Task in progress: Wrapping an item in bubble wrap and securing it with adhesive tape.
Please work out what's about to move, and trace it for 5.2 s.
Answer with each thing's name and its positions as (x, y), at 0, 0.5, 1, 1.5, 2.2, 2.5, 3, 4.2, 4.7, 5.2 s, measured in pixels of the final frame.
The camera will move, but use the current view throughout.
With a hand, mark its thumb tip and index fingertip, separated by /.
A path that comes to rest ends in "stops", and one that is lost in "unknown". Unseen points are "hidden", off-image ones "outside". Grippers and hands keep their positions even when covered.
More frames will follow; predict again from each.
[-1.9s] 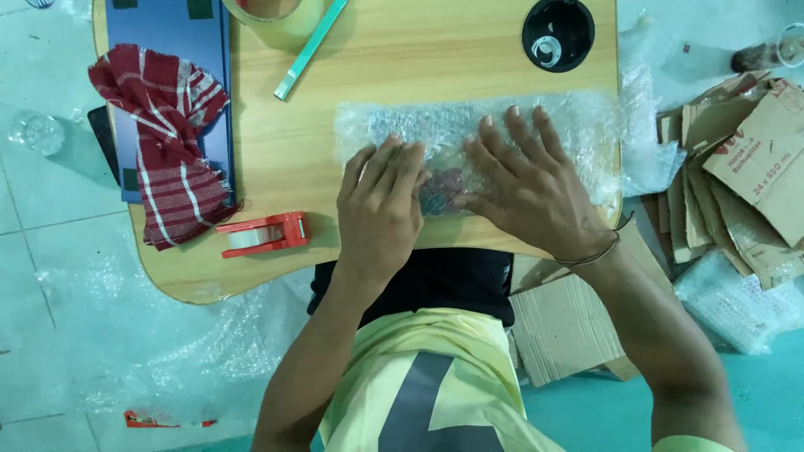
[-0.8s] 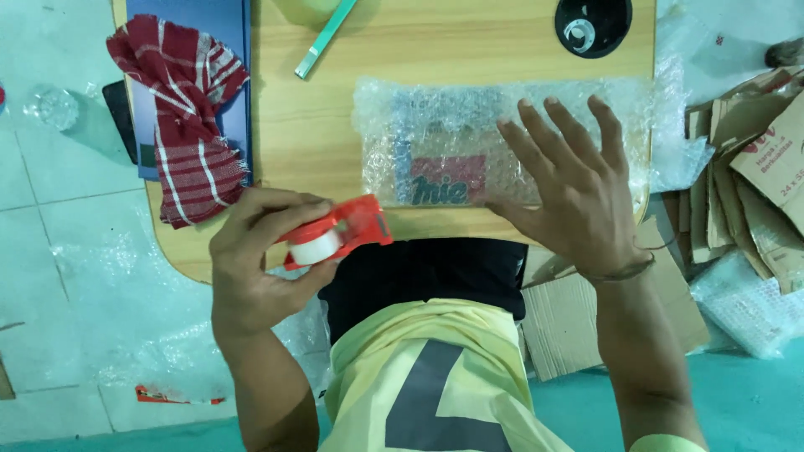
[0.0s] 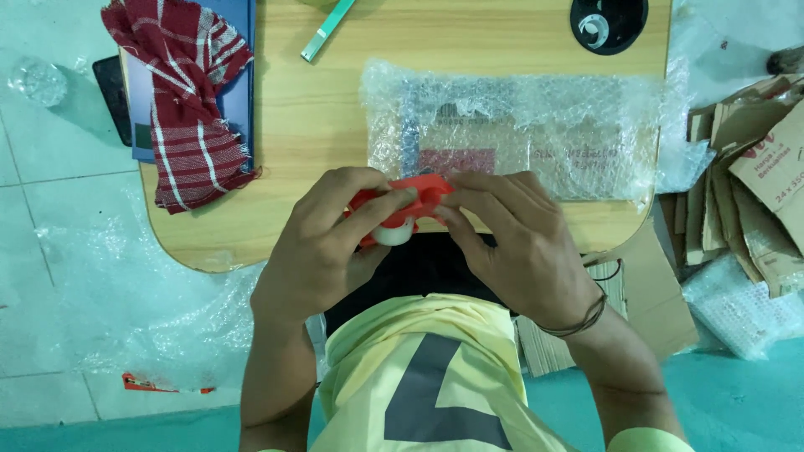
red tape dispenser: (400, 211) (405, 210) (416, 219) (414, 223) (411, 223) (412, 228) (402, 230) (316, 200) stops
left hand: (395, 243)/(410, 197) (387, 241)/(407, 191) (395, 249)/(414, 205) (395, 246)/(409, 205) (394, 246)/(405, 207) (398, 251)/(407, 211) (400, 246)/(400, 212) (437, 277)/(413, 211) (418, 245)/(413, 246) (402, 217)/(410, 177)
right hand: (445, 215)/(449, 197) (478, 234)/(473, 231) (473, 252)/(494, 240) (476, 247)/(496, 242) (466, 241)/(483, 231) (465, 246)/(481, 238) (461, 236)/(471, 240) (454, 273)/(455, 260) (489, 250)/(481, 224) (441, 115)/(420, 97)

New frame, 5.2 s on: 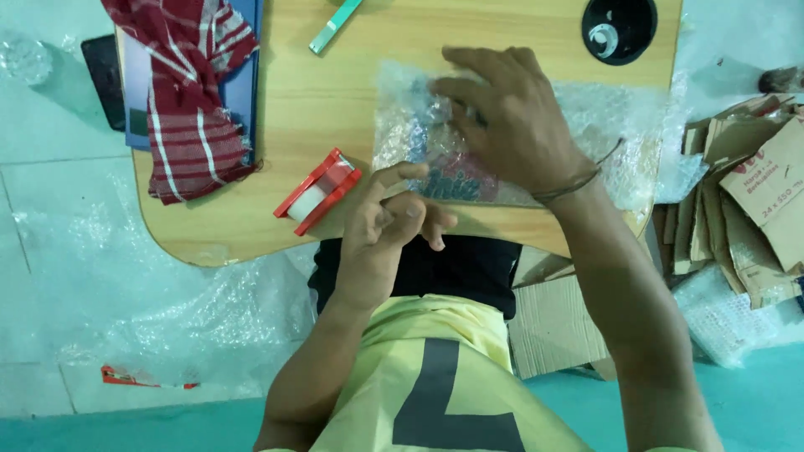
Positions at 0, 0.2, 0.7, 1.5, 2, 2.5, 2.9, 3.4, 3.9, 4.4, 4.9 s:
red tape dispenser: (319, 192) (319, 192) (319, 192) (319, 192) (319, 192) (319, 192) (319, 192) (287, 223) (284, 227) (296, 225) (388, 189)
left hand: (416, 208)/(423, 167) (417, 205)/(420, 168) (419, 210)/(429, 154) (394, 202)/(427, 151) (395, 193)/(431, 156) (404, 176)/(425, 132) (413, 166)/(415, 160) (393, 216)/(384, 201) (391, 209)/(412, 159) (318, 246)/(283, 210) (360, 216)/(388, 158)
right hand: (454, 107)/(436, 87) (434, 148)/(432, 102) (432, 165)/(426, 116) (427, 172)/(430, 112) (433, 171)/(436, 131) (431, 169)/(437, 126) (441, 172)/(433, 131) (440, 181)/(432, 130) (435, 161)/(428, 134) (434, 140)/(443, 110) (405, 229)/(415, 169)

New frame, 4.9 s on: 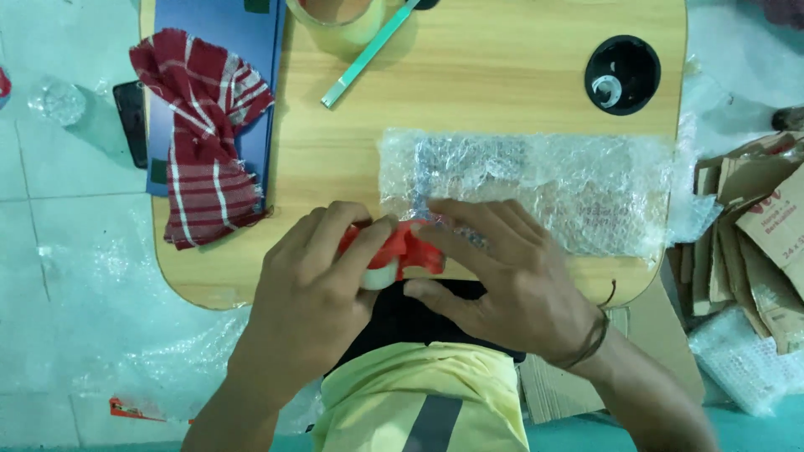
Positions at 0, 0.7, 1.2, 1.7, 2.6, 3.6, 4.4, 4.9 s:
red tape dispenser: (392, 251) (422, 256) (435, 250) (438, 262) (326, 232) (363, 216) stops
left hand: (365, 274)/(391, 221) (391, 277)/(423, 229) (402, 272)/(436, 222) (427, 293)/(445, 238) (318, 258)/(312, 204) (503, 200)/(519, 169) (509, 219)/(521, 179) (511, 219)/(522, 179)
right hand: (408, 289)/(418, 231) (478, 299)/(495, 306) (494, 282)/(508, 281) (483, 292)/(495, 293) (523, 257)/(599, 193) (547, 202)/(595, 176) (547, 245)/(577, 205) (535, 220)/(536, 210)

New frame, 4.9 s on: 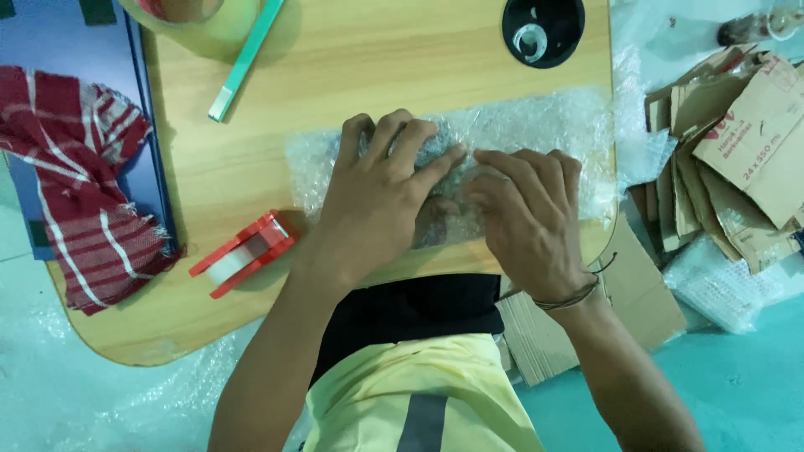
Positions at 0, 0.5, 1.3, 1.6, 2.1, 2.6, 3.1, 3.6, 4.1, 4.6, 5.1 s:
red tape dispenser: (245, 254) (245, 254) (245, 254) (245, 254) (249, 237) (267, 275) (383, 276) (381, 283) (385, 289) (379, 282) (383, 282)
left hand: (450, 196)/(454, 147) (419, 198)/(448, 154) (432, 199)/(454, 171) (422, 206)/(447, 175) (323, 252)/(283, 208) (285, 282)/(239, 244) (392, 302)/(405, 261) (387, 297)/(400, 258) (369, 304)/(382, 273) (364, 295)/(369, 252) (380, 297)/(372, 253)
right hand: (478, 190)/(472, 182) (457, 211)/(460, 183) (455, 211)/(484, 162) (480, 209)/(524, 174) (497, 211)/(523, 199) (469, 262)/(469, 271) (408, 302)/(419, 275) (439, 314)/(447, 313) (455, 305)/(471, 301) (448, 293)/(461, 292) (452, 296)/(462, 292)

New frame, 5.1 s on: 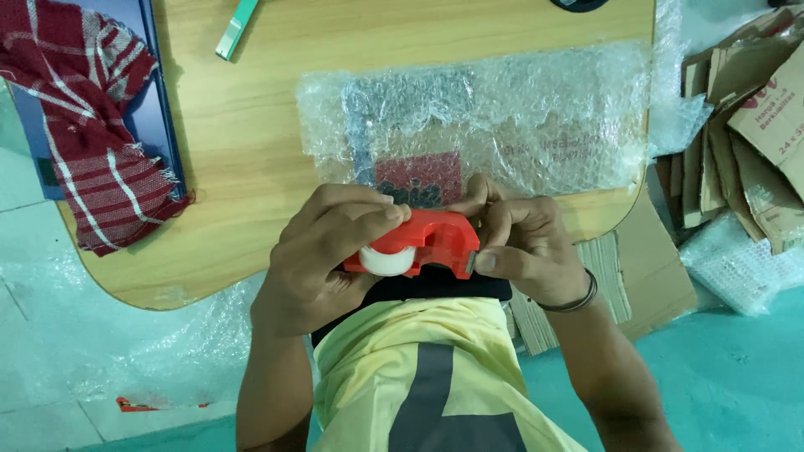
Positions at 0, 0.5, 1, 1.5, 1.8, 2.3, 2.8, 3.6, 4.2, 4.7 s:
red tape dispenser: (411, 244) (359, 236) (239, 204) (241, 207) (246, 203) (245, 193) stops
left hand: (404, 262)/(401, 213) (367, 248)/(334, 206) (272, 214)/(218, 183) (270, 215)/(226, 184) (283, 212)/(233, 181) (561, 154)/(611, 113) (581, 159)/(599, 122) (572, 159)/(603, 112) (581, 171)/(619, 87) (544, 216)/(558, 142)
right hand: (479, 266)/(489, 262) (531, 249)/(523, 251) (581, 195)/(590, 168) (614, 152)/(685, 111) (610, 137)/(664, 119) (612, 145)/(659, 119) (662, 168)/(679, 137) (607, 160)/(603, 148) (575, 192)/(602, 141) (579, 159)/(615, 124)

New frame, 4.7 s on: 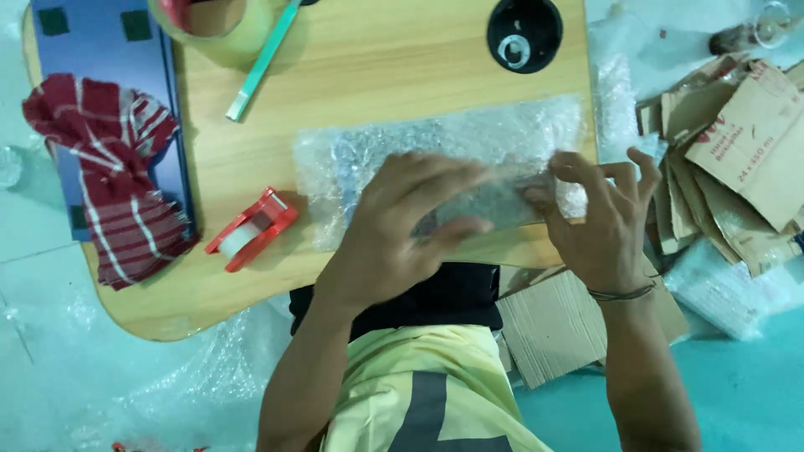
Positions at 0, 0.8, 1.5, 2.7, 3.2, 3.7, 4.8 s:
bubble-wrapped cardboard package: (445, 173) (445, 173) (424, 174) (414, 202) (428, 217) (428, 227) (423, 226)
left hand: (491, 233)/(489, 171) (373, 306)/(376, 282) (334, 263)/(314, 179) (355, 145)/(349, 166) (348, 190)/(381, 163) (360, 169)/(387, 161) (380, 157)/(398, 143)
right hand: (532, 187)/(555, 156) (324, 181)/(316, 105) (358, 175)/(341, 130) (448, 133)/(457, 141) (477, 142)/(445, 130) (507, 161)/(440, 157) (460, 157)/(440, 146)

